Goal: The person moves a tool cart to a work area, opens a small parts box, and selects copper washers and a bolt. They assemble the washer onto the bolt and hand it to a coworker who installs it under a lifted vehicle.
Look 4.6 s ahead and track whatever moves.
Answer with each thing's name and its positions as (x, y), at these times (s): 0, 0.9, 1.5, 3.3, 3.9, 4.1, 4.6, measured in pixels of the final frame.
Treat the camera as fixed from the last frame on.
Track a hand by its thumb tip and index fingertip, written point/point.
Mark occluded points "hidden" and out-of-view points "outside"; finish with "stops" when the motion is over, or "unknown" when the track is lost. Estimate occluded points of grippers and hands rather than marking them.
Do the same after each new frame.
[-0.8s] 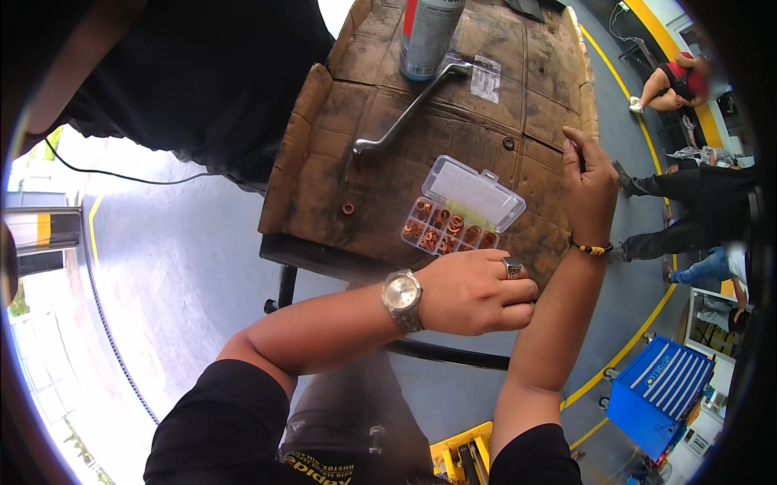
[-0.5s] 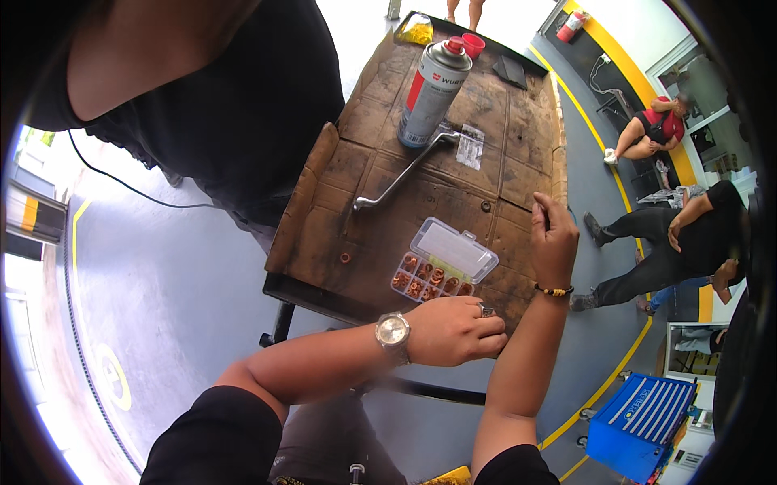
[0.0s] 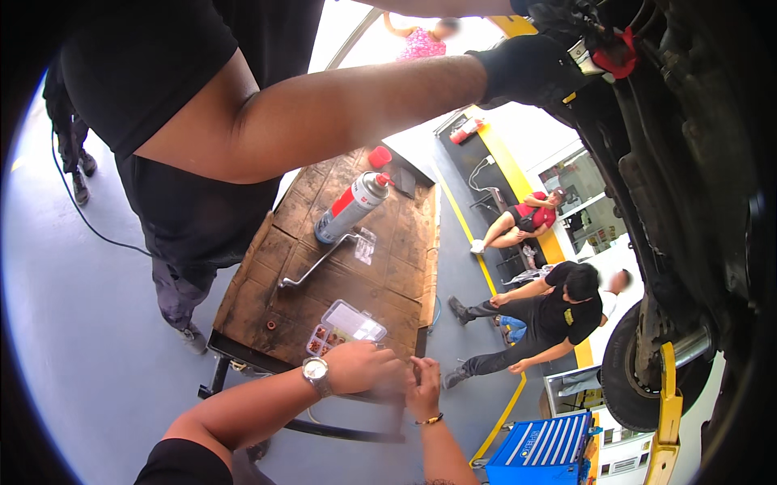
clear plastic parts box: (342, 335) (342, 335) (342, 335) (328, 344) (336, 352) stops
left hand: (385, 376)/(394, 365) (375, 355)/(385, 344) (326, 275)/(344, 266) (366, 389)/(364, 373) (392, 454)/(388, 442) (380, 446)/(379, 439) (369, 432)/(366, 429)
right hand: (409, 369)/(414, 358) (390, 380)/(391, 368) (394, 384)/(396, 369) (388, 388)/(391, 377) stops

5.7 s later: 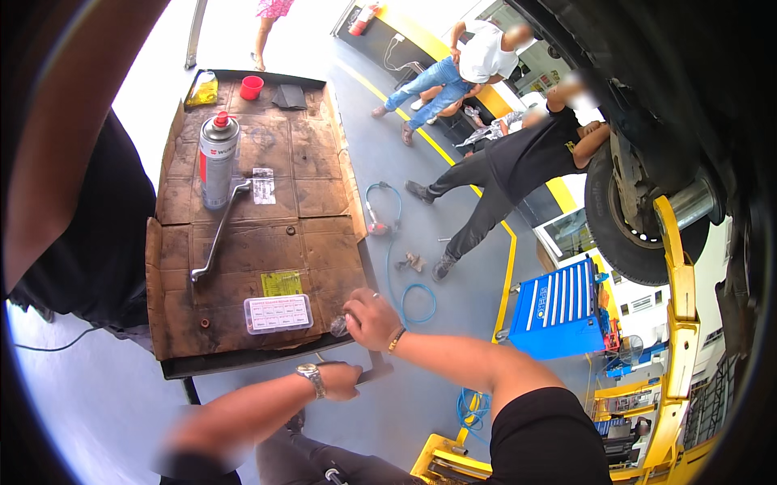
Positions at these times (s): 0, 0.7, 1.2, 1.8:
left hand: (356, 394)/(351, 382) (373, 392)/(361, 369) (378, 390)/(360, 371) (374, 392)/(366, 373)

